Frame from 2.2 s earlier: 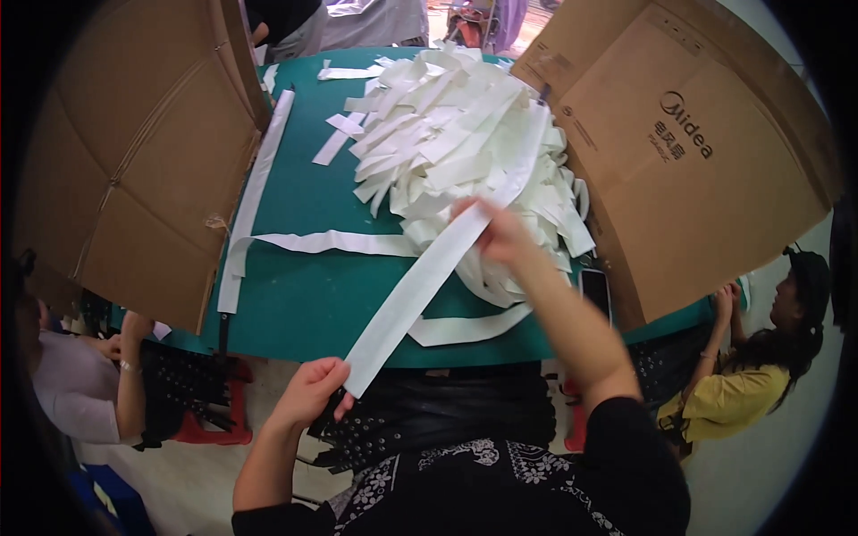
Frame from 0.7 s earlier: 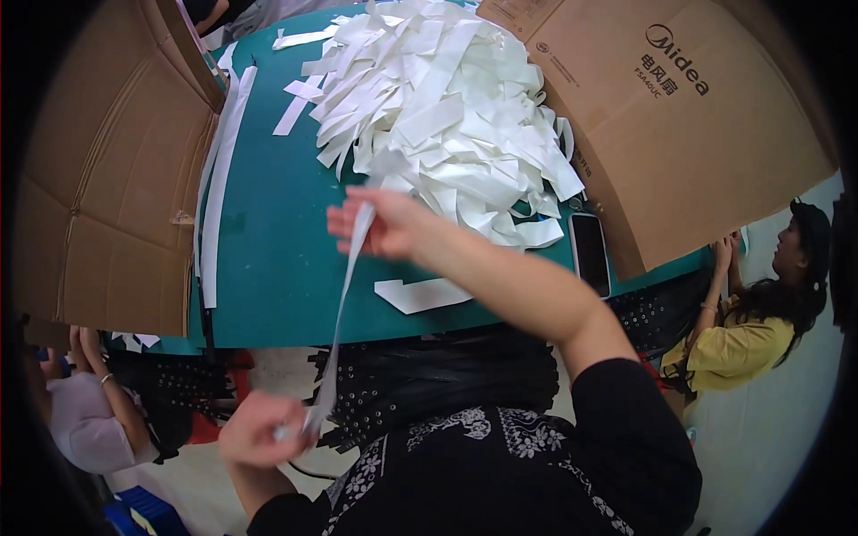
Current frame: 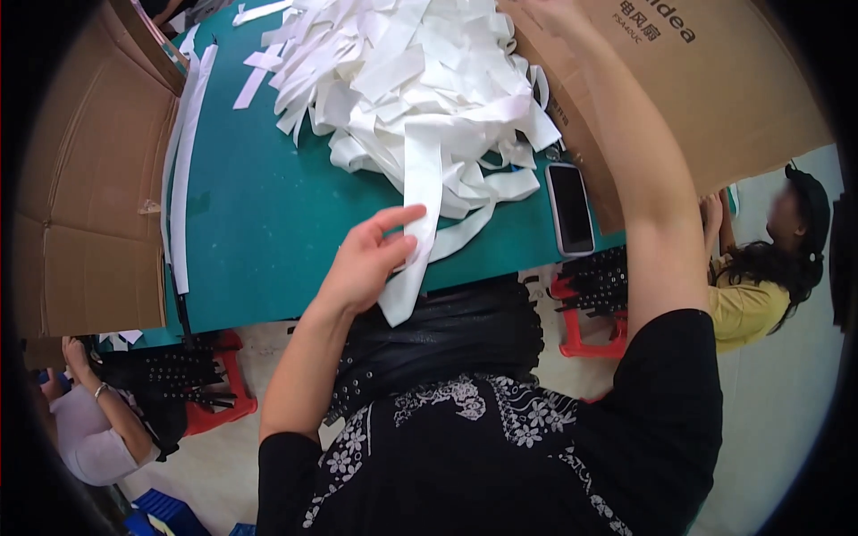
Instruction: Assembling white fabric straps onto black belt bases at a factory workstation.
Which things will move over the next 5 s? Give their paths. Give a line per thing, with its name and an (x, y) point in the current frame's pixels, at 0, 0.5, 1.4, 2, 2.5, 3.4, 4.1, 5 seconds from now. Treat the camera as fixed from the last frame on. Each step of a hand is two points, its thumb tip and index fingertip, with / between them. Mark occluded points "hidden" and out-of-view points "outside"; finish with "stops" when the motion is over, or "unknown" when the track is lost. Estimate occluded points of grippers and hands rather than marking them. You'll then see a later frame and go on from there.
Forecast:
white fabric sleeve: (424, 154) (518, 194) (582, 206) (551, 254) (543, 216) (512, 230) (518, 217) (470, 227)
black belt with eyelets: hidden hidden (512, 308) (474, 242) (360, 277) (379, 281) (406, 306) (363, 311)
left hand: (414, 242)/(422, 215) (485, 271)/(507, 237) (472, 356)/(464, 350) (455, 257)/(471, 258) (368, 197)/(388, 208) (414, 261)/(410, 286) (411, 298)/(403, 358) (362, 318)/(364, 339)
right hand: (519, 8)/(527, 17) (509, 232)/(496, 231) (548, 246)/(536, 247) (454, 327)/(448, 326) (479, 218)/(472, 218) (453, 249)/(446, 242) (450, 249)/(453, 240) (401, 281)/(397, 273)

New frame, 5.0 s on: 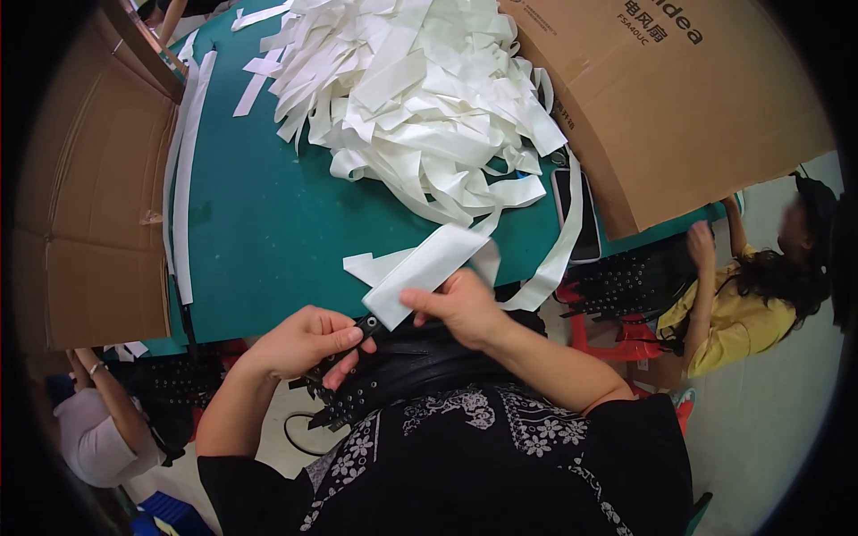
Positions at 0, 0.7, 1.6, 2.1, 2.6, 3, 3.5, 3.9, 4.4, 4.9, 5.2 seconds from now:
white fabric sleeve: (469, 244) (478, 260) (568, 313) (548, 314) (554, 317) (540, 308) (517, 307) (508, 305) (501, 307) (502, 314) (494, 351)
black belt with eyelets: (365, 327) (302, 382) (462, 360) (466, 348) (464, 338) (443, 338) (424, 347) (401, 369) (394, 354) (434, 339) (468, 357)
left hand: (363, 335)/(366, 354) (298, 402)/(307, 401) (456, 370)/(442, 389) (466, 353)/(449, 377) (468, 348)/(447, 366) (433, 356)/(415, 366) (422, 357)/(411, 371) (424, 354)/(409, 366) (458, 342)/(445, 357) (459, 342)/(438, 355) (376, 377)/(352, 387)
right hand: (402, 296)/(398, 288) (356, 348)/(349, 335) (495, 336)/(494, 335) (496, 333)/(486, 327) (498, 333)/(494, 332) (492, 330)/(486, 324) (474, 333)/(460, 319) (464, 332)/(452, 320) (476, 323)/(466, 314) (462, 336)/(452, 329) (583, 308)/(573, 298)

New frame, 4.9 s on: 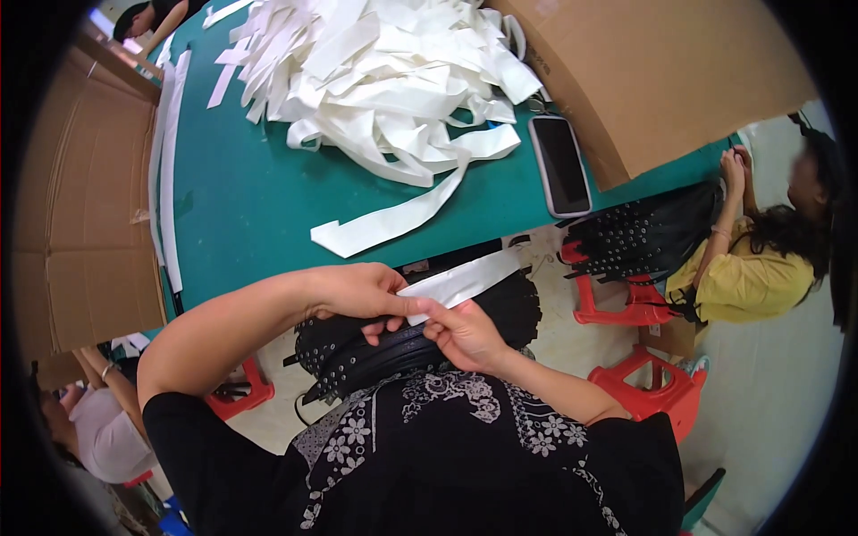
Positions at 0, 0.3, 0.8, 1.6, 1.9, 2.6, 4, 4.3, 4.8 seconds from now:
white fabric sleeve: (476, 276) (466, 316) (190, 157) (163, 157) stops
black belt with eyelets: (402, 306) (437, 324) (190, 157) (163, 160) stops
white fabric sleeve: (399, 218) (399, 218) (399, 218) (399, 218) (407, 214) (408, 253) (430, 108) (442, 120) (488, 81)
left hand: (423, 308)/(405, 322) (332, 346)/(315, 358) (204, 349)/(211, 347) (249, 241)/(246, 226) (361, 265)/(346, 245) (351, 338)/(365, 301) (377, 139)/(367, 118) (491, 276)/(483, 270) (484, 271)/(483, 267)
right hand: (431, 301)/(421, 293) (572, 268)/(560, 256) outside (416, 212)/(418, 209) (411, 268)/(413, 270) (450, 194)/(442, 221) (425, 146)/(422, 155) (440, 139)/(439, 149) (530, 118)/(518, 129)

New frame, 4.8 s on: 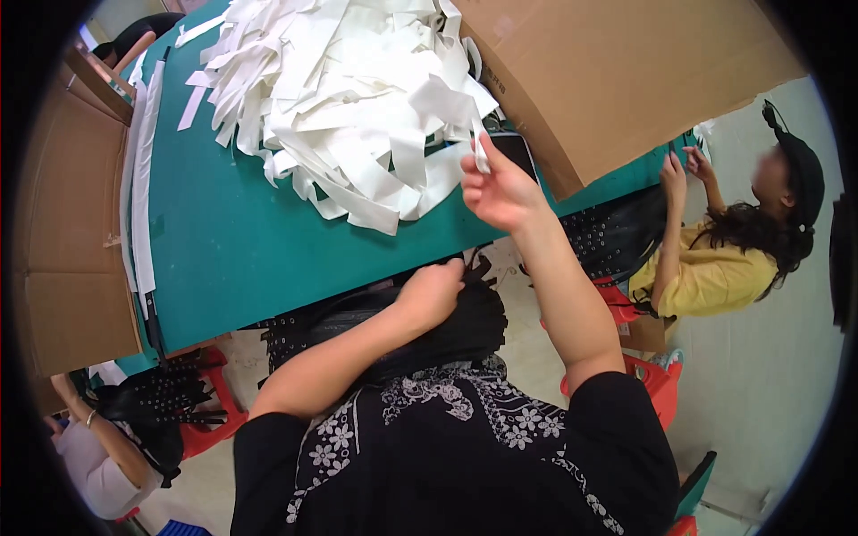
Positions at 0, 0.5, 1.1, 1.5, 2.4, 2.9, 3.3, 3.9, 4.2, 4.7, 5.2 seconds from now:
white fabric sleeve: (449, 105) (410, 144) (447, 152) (445, 163) (440, 161) (396, 213) (389, 197) (457, 217) (472, 202) (564, 270) (495, 284)
black belt with eyelets: (449, 275) (361, 298) (317, 286) (346, 299) (320, 291) (314, 302) (300, 328) (343, 305) (383, 301) (454, 340) (433, 321)
left hand: (450, 284)/(449, 281) (363, 337)/(376, 324) (317, 296)/(327, 306) (330, 324)/(342, 309) (310, 305)/(318, 306) (334, 311)/(314, 269) (325, 339)/(300, 276) (330, 320)/(330, 334) (373, 314)/(372, 328) (453, 340)/(445, 356) (436, 323)/(426, 344)
right hand: (488, 138)/(478, 148) (435, 188)/(420, 205) (469, 165)/(451, 171) (417, 163)/(403, 172) (380, 195)/(372, 201) (323, 275)/(323, 271) (308, 314)/(306, 306) (345, 289)/(340, 288) (436, 273)/(408, 280) (471, 323)/(468, 328) (464, 305)/(457, 309)

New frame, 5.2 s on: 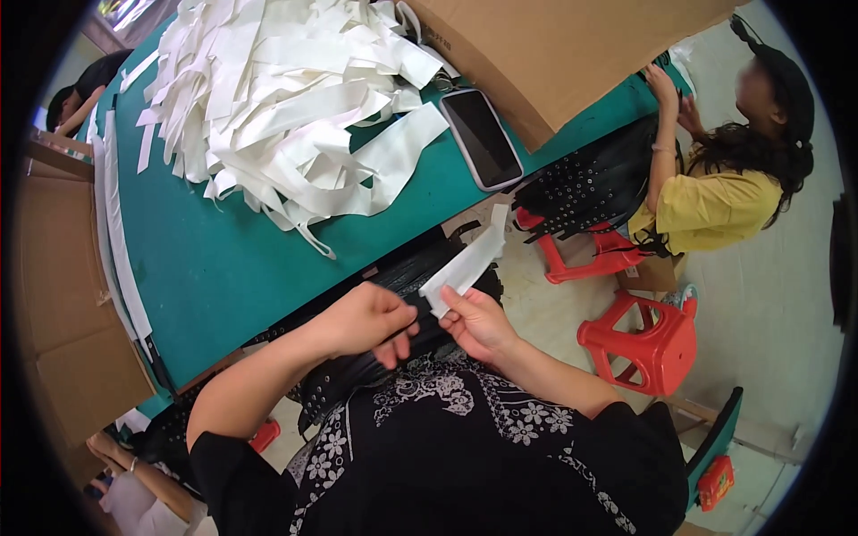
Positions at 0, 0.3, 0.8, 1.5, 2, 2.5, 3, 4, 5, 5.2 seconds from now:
white fabric sleeve: (476, 257) (468, 253) (435, 258) (454, 240) (447, 251) (453, 242) (434, 260) (138, 154) (124, 209) (124, 209)
black belt with eyelets: (416, 308) (396, 303) (385, 295) (392, 280) (408, 278) (411, 262) (390, 281) (139, 154) (125, 213) (125, 213)
left hand: (417, 311)/(412, 334) (380, 316)/(369, 330) (372, 309)/(363, 333) (357, 300)/(350, 322) (412, 275)/(404, 298) (399, 271)/(393, 294) (412, 255)/(399, 288) (157, 391)/(160, 384) (297, 251)/(293, 248) (302, 237)/(287, 211)
right hand: (447, 285)/(441, 289) (446, 264)/(443, 265) (416, 266)/(411, 268) (450, 238)/(446, 241) (441, 252)/(434, 257) (442, 244)/(440, 249) (411, 269)/(406, 267) (114, 25)/(130, 10) (320, 221)/(321, 215) (303, 158)/(304, 170)

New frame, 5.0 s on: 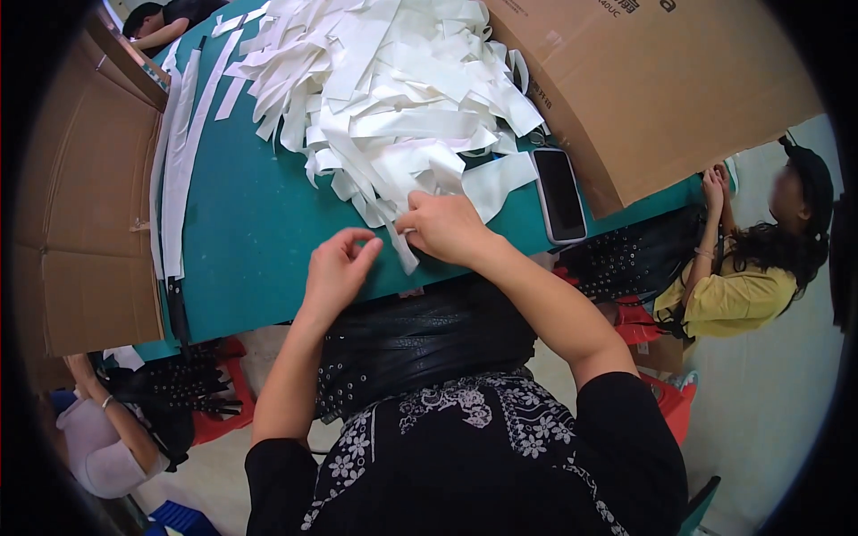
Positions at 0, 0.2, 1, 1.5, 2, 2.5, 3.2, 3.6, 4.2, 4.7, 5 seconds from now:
white fabric sleeve: (409, 181) (421, 168) (496, 188) (540, 168) (468, 180) (376, 212) (414, 188) (436, 196) (430, 202) (423, 210) (419, 213)
black belt with eyelets: hidden hidden hidden hidden (505, 290) (348, 296) (289, 366) (326, 329) (330, 326) (338, 331) (342, 335)
left hand: (379, 249)/(372, 244) (396, 237)/(385, 209) (470, 219)/(462, 231) (510, 259)/(508, 249) (488, 298)/(491, 286) (377, 306)/(379, 290) (269, 358)/(279, 360) (307, 337)/(308, 353) (316, 337)/(320, 348) (325, 342)/(328, 354) (331, 348)/(335, 357)
right hand: (410, 228)/(411, 224) (417, 166)/(413, 178) (499, 219)/(494, 226) (542, 196)/(535, 205) (552, 207)/(540, 209) (435, 315)/(435, 320) (416, 239)/(407, 250) (412, 228)/(410, 238) (405, 230)/(402, 242) (398, 240)/(394, 247) (398, 251)/(395, 247)

